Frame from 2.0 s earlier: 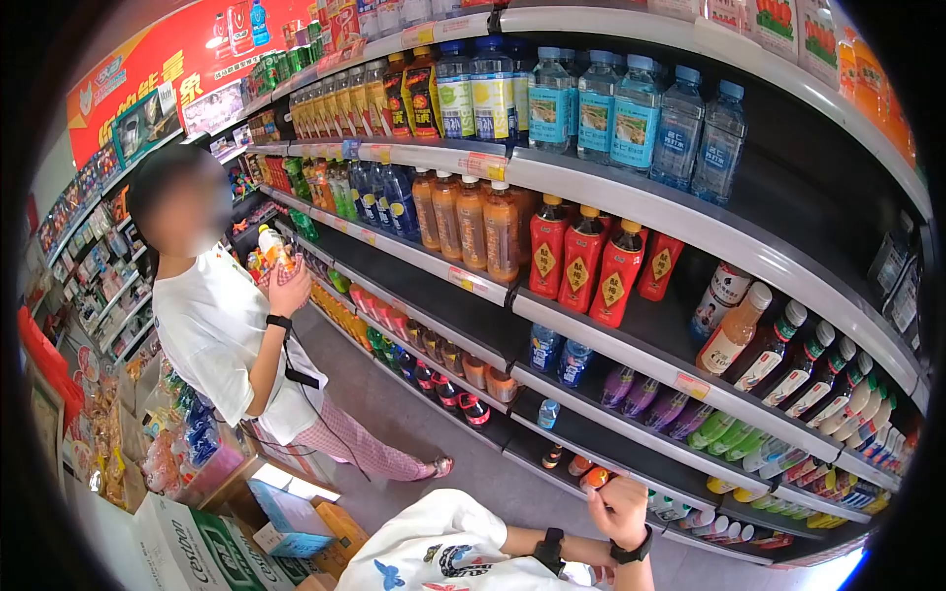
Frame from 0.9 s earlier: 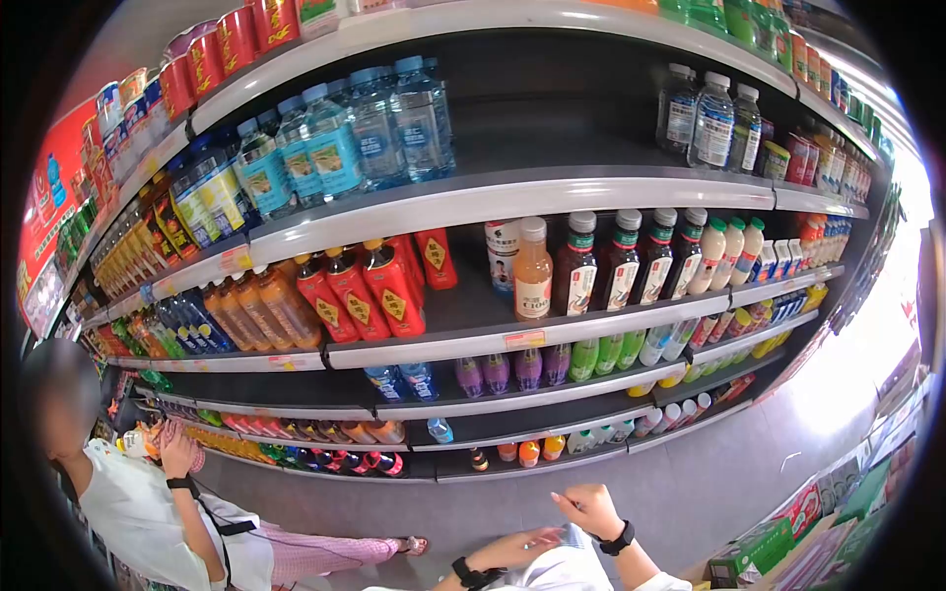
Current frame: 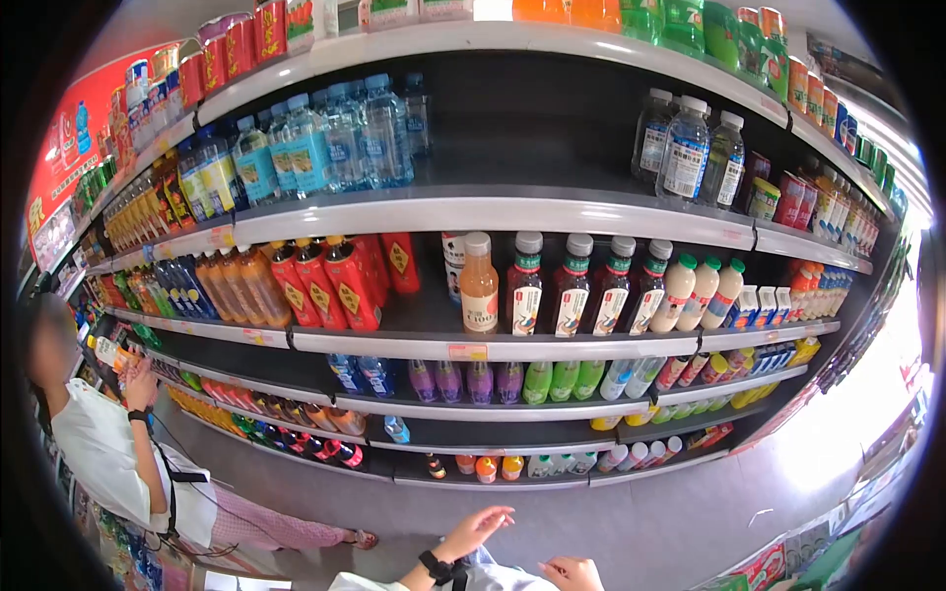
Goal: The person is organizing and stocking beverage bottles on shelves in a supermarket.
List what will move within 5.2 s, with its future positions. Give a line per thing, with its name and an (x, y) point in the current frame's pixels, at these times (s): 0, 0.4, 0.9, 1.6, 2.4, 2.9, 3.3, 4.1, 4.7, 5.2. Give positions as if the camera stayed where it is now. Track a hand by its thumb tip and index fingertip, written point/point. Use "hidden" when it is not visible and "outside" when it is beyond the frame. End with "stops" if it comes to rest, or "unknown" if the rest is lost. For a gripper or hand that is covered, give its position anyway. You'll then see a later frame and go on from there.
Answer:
white bottle with red and blue label: (454, 266) (454, 266) (454, 266) (439, 268) (423, 271) (441, 253) (441, 253) (441, 253) hidden hidden
left hand: (502, 518)/(512, 510) (454, 431)/(458, 414) (401, 262)/(417, 254) (452, 229)/(469, 227) (399, 244)/(412, 233) (373, 280)/(396, 267) (398, 404)/(408, 403) (620, 519)/(630, 515) (667, 529)/(671, 530) (758, 489)/(758, 491)
right hand: (545, 568)/(551, 566) (500, 514)/(522, 476) (406, 309)/(445, 276) (428, 231)/(467, 212) (411, 241)/(427, 225) (415, 286)/(423, 266) (446, 430)/(448, 422) (619, 528)/(623, 519) (670, 547)/(678, 533) (756, 503)/(766, 491)

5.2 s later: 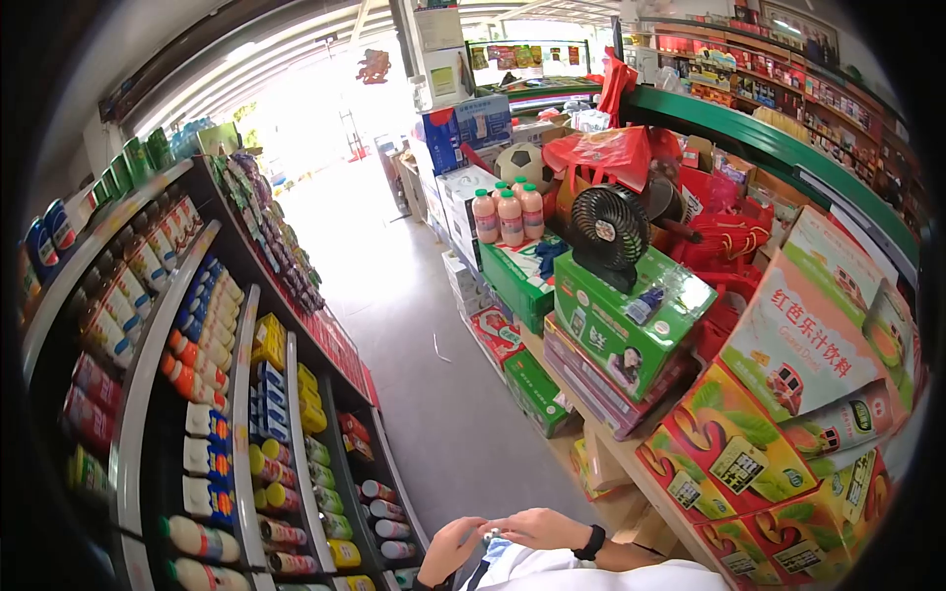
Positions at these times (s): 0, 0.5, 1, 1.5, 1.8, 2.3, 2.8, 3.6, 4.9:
pink milk bottle with green cap: (485, 216) (485, 216) (485, 216) (485, 216) (485, 216) (494, 213) (499, 215) (495, 218) (392, 355)
left hand: (482, 532)/(482, 524) (417, 464)/(419, 460) (409, 368)/(411, 366) (440, 302)/(443, 297) (436, 281)/(441, 272) (474, 219)/(478, 202) (490, 219)/(493, 203) (486, 221)/(487, 205) (392, 365)/(384, 358)
right hand: (505, 538)/(487, 527) (432, 472)/(420, 458) (417, 367)/(408, 357) (451, 292)/(446, 287) (464, 253)/(468, 244) (476, 220)/(498, 207) (482, 220)/(501, 207) (478, 228)/(498, 213) (400, 364)/(403, 343)

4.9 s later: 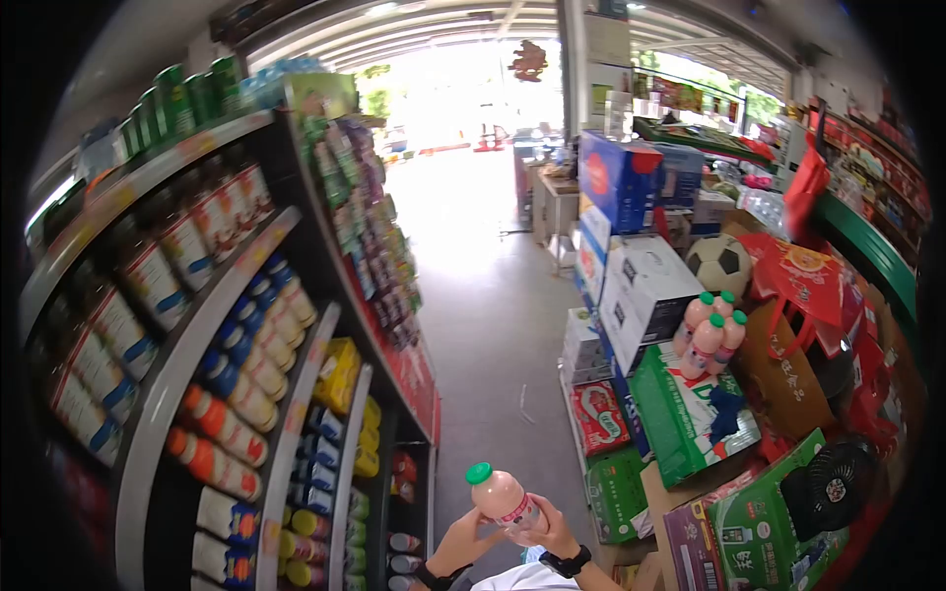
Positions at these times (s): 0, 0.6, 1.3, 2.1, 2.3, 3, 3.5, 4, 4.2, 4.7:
pink milk bottle with green cap: (504, 499) outside outside hidden hidden hidden hidden hidden hidden hidden
left hand: (507, 534)/(495, 512) outside outside unknown
right hand: (518, 534)/(527, 496) outside outside unknown

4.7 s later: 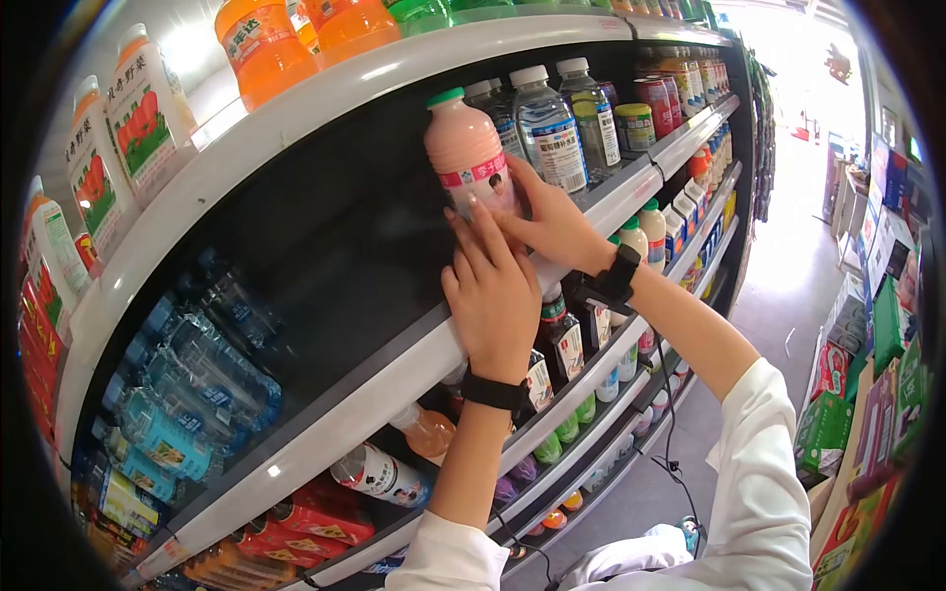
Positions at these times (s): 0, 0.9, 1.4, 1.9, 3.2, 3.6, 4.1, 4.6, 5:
pink milk bottle with green cap: (471, 165) (487, 168) (487, 177) (487, 177) (487, 177) (487, 177) (487, 177) (481, 173) (521, 174)
left hand: (514, 248)/(474, 200) (519, 242)/(481, 207) (624, 458)/(631, 442) (748, 373)/(760, 366) (813, 357)/(820, 349) (754, 379)/(763, 363) (618, 363)/(588, 307) (541, 201)/(466, 182) (600, 209)/(499, 191)
right hand: (488, 217)/(499, 160) (539, 252)/(553, 194) (704, 450)/(701, 437) (780, 384)/(774, 374) (821, 366)/(818, 359) (773, 397)/(765, 396) (650, 285)/(618, 218) (505, 219)/(516, 140) (543, 222)/(542, 123)

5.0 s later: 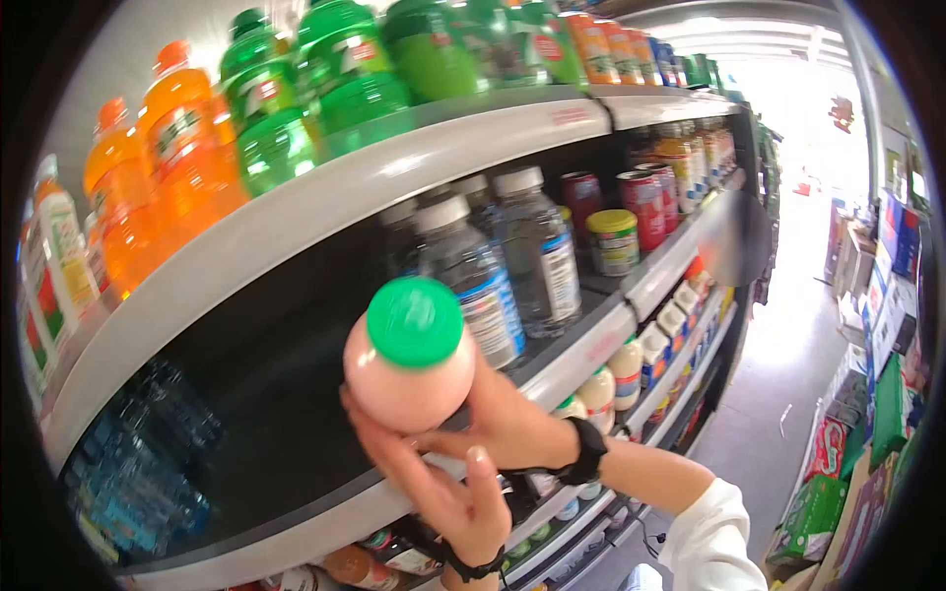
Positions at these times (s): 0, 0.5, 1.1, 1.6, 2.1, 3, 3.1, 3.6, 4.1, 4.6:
pink milk bottle with green cap: (409, 362) (746, 361) (849, 393) (865, 334) (882, 314) (919, 303) (919, 301) (923, 304) (923, 304) hidden
left hand: (476, 453)/(357, 408) (766, 340)/(742, 299) (841, 416)/(839, 393) (855, 355)/(864, 331) (865, 330)/(873, 320) (894, 319)/(902, 322) (896, 318)/(903, 322) (897, 321)/(906, 328) (881, 334)/(884, 344) (888, 369)/(897, 376)
right hand: (408, 450)/(422, 311) (729, 382)/(739, 307) (830, 413)/(849, 399) (844, 354)/(863, 346) (868, 334)/(883, 329) (904, 324)/(914, 330) (905, 324)/(913, 329) unknown

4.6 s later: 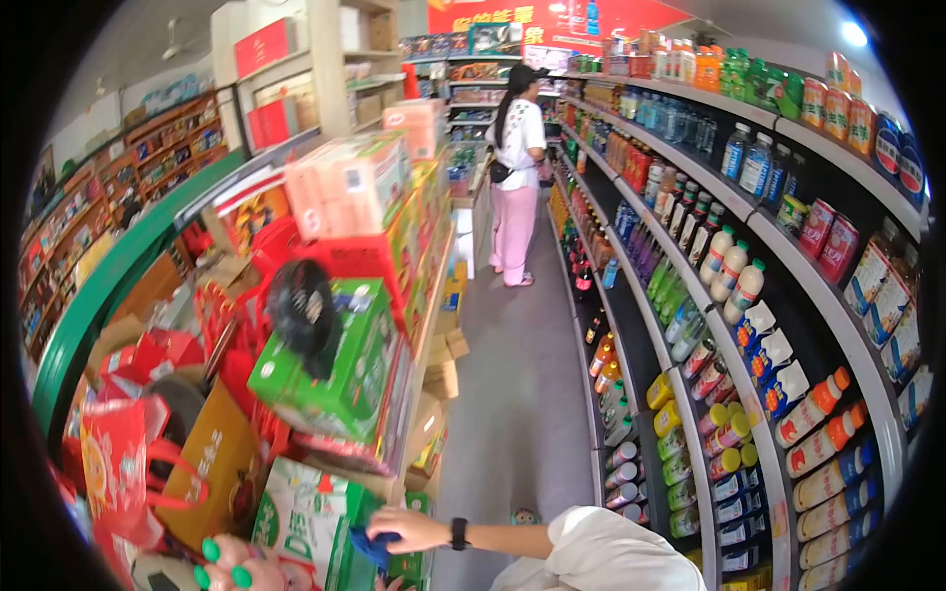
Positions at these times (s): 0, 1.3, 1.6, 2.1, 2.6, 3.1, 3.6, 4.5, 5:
dark blue cloth: (371, 545) (568, 271) (565, 262) (575, 229) (603, 212) (643, 160) (665, 140) stops
left hand: outside/(390, 582) (564, 259)/(562, 249) (558, 256)/(558, 242) (565, 223)/(566, 218) (597, 199)/(605, 193) (631, 143)/(632, 136) (649, 123)/(651, 122) (568, 200)/(570, 202) (584, 196)/(590, 199)
right hand: (399, 554)/(383, 545) (572, 258)/(574, 251) (568, 240)/(575, 233) (580, 207)/(584, 206) (610, 202)/(612, 196) (637, 153)/(636, 145) (657, 134)/(660, 124) (570, 204)/(574, 203) (576, 201)/(583, 198)

